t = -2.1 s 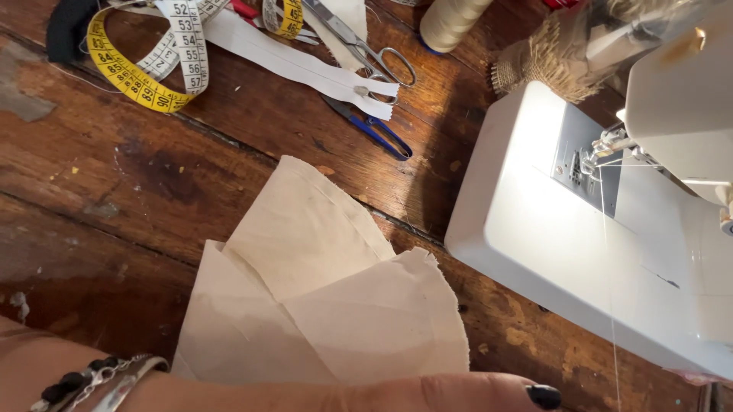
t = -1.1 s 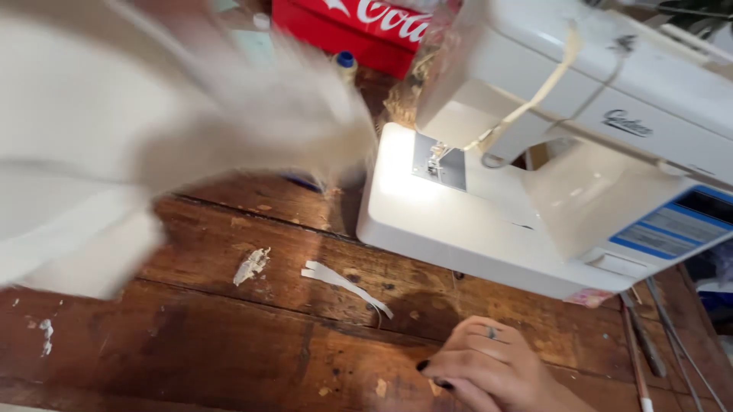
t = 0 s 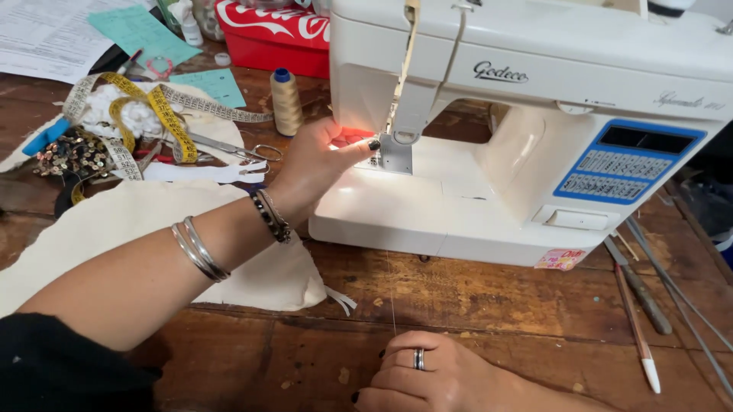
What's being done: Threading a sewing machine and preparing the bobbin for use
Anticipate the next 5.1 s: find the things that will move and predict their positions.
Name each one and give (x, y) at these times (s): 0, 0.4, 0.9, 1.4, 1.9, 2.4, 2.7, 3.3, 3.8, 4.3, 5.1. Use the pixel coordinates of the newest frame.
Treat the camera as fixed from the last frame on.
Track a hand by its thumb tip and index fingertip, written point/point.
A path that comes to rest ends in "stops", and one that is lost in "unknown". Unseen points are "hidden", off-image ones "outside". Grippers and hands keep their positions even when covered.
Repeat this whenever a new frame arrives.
white sewing machine extension table: (366, 208) (366, 208) (366, 208) (360, 205) (218, 171) (211, 176) stops
white hinged bobbin cover: hidden hidden hidden hidden (371, 179) (372, 193) (373, 203) stops
metal bobbin case: hidden hidden hidden hidden hidden (369, 175) (369, 175) (374, 177) (358, 227) (340, 244) (311, 269)
small metal bobbin: hidden hidden hidden hidden hidden hidden hidden hidden hidden (401, 276) (371, 370)
white thread strand: (391, 286) (390, 284) (430, 288) (467, 292) (501, 295) (484, 291) (489, 294) (472, 306) (468, 309) (466, 309) (443, 328)
left hand: (374, 148)/(369, 136) (387, 163)/(384, 163) outside (347, 190)/(330, 181) (191, 152)/(197, 147) (347, 221)/(337, 155) (350, 208)/(360, 175) (372, 183)/(371, 180) (354, 237)/(349, 245) (320, 216)/(306, 241) (359, 387)/(382, 381)
right hand: (379, 407)/(356, 396) outside/(355, 401) (399, 367)/(393, 354) (488, 309)/(478, 298) (515, 243)/(531, 212) (492, 232)/(490, 226) (481, 243)/(481, 237) (471, 252)/(470, 243) (469, 254)/(467, 248) (459, 256)/(459, 262) (449, 281)/(420, 258)

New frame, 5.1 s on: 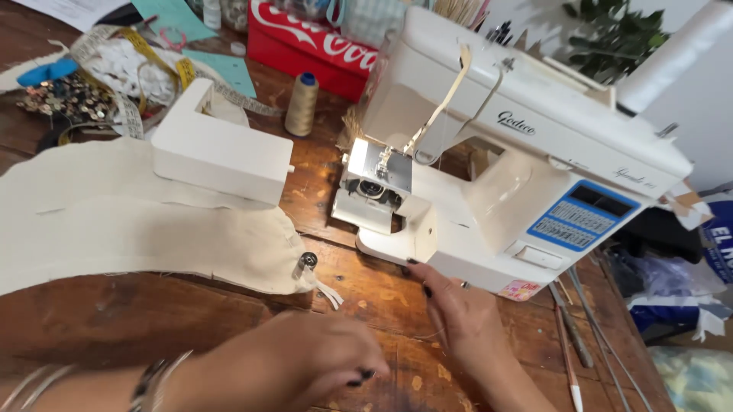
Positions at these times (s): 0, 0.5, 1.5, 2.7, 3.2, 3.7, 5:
small metal bobbin: (363, 364) outside outside outside outside hidden (682, 121)
white thread strand: (426, 336) (395, 359) (409, 389) (408, 386) (413, 396) (427, 405) (647, 24)
left hand: (368, 372)/(384, 371) outside outside outside outside outside (613, 65)/(585, 94)
right hand: (435, 296)/(416, 269) outside outside outside outside outside (678, 128)/(674, 107)

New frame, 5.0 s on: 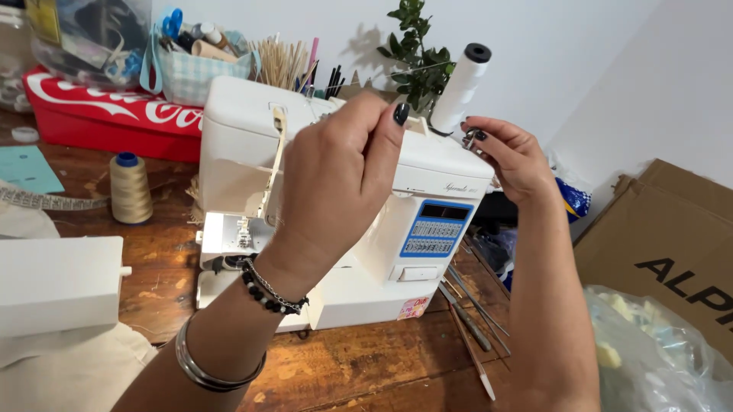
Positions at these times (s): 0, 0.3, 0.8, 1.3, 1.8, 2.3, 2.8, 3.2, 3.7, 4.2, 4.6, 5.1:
small metal bobbin: (471, 140) (465, 140) (454, 142) (464, 142) (461, 143) (464, 143) (466, 143) (464, 142) (467, 145) stops
white thread strand: (421, 69) (412, 70) (395, 70) (408, 68) (400, 67) (404, 74) (406, 71) (404, 72) (400, 91) (408, 89) (399, 93) (398, 90)
left hand: (393, 116)/(384, 141) (367, 100)/(365, 129) (364, 105)/(351, 139) (370, 107)/(363, 150) (414, 174)/(390, 202) (466, 186)/(446, 200) (444, 169)/(431, 185) (453, 190)/(431, 202) (443, 204)/(446, 214) (437, 202)/(455, 210) (430, 195)/(460, 190) (438, 194)/(462, 189)
right hand: (477, 139)/(469, 123) (482, 132)/(471, 125) (500, 130)/(481, 117) (516, 135)/(476, 140) (504, 143)/(467, 136) (518, 139)/(480, 145) (513, 147)/(487, 145) (508, 140)/(470, 138) (508, 149)/(470, 138) (508, 145)/(466, 135) (505, 146)/(469, 175) (499, 168)/(463, 165)

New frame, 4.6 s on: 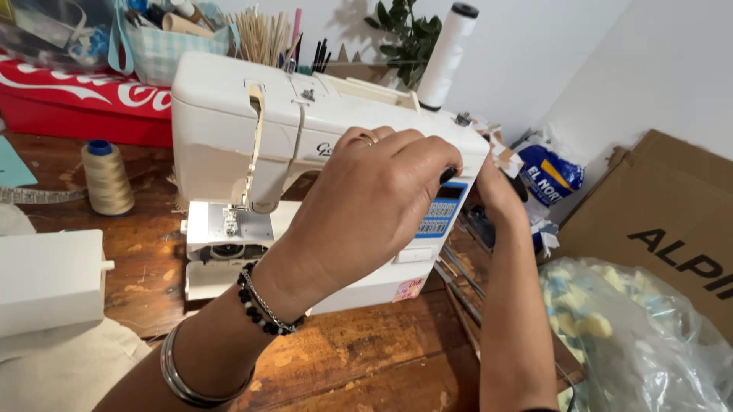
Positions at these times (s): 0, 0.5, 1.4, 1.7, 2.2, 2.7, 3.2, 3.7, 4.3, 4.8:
white thread strand: (378, 64) (376, 61) (364, 58) (361, 66) (375, 63) (368, 67) (381, 73) (390, 71) (363, 65) (357, 69)
left hand: (416, 178)/(449, 172) (425, 176)/(451, 170) (419, 176)/(446, 171) (421, 166)/(444, 163) (422, 166)/(445, 160) (431, 177)/(436, 180) (475, 197)/(481, 199) (454, 193)/(449, 201) (446, 183)/(438, 191) (441, 189)/(420, 206)
right hand: (498, 120)/(461, 153) (492, 144)/(454, 142) (488, 153)/(477, 158) (498, 153)/(492, 160) (524, 98)/(473, 114) (502, 113)/(465, 121) (499, 108)/(466, 118) (496, 107)/(459, 114) (504, 111)/(470, 120) (504, 113)/(470, 119)

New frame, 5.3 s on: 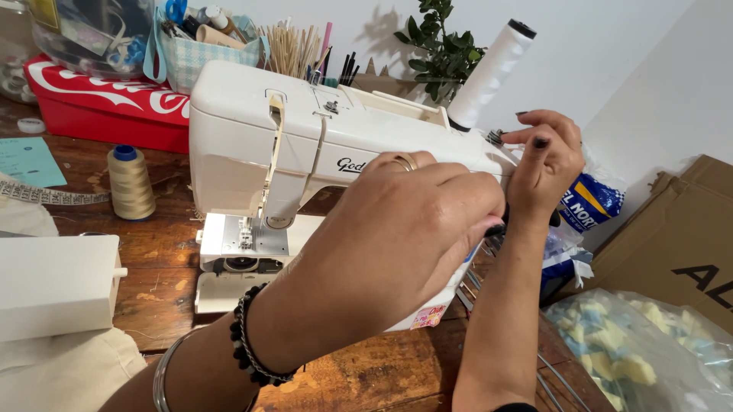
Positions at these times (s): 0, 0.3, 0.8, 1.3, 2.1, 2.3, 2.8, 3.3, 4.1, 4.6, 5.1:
left hand: (485, 222)/(464, 234) (484, 221)/(459, 237) (484, 219)/(460, 238) (482, 218)/(459, 237) (479, 220)/(463, 236) (482, 216)/(462, 235) (484, 223)/(458, 248) (485, 222)/(464, 241) (485, 225)/(469, 240) (467, 215)/(483, 222) (475, 221)/(482, 229)

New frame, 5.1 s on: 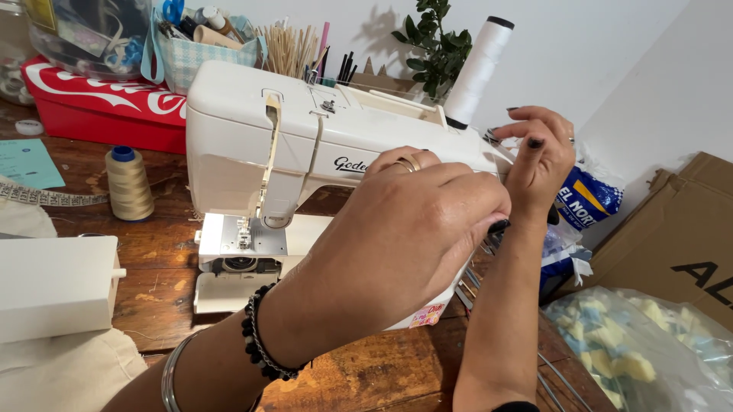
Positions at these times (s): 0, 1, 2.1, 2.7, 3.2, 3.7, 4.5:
white thread strand: (384, 88) (392, 86) (387, 90) (386, 88) (383, 90) (386, 89) (392, 74)
left hand: (471, 218)/(479, 225) (475, 228)/(476, 249) (477, 229)/(476, 250) (471, 224)/(464, 242) (472, 234)/(472, 251) (482, 216)/(528, 212) (461, 193)/(484, 207)

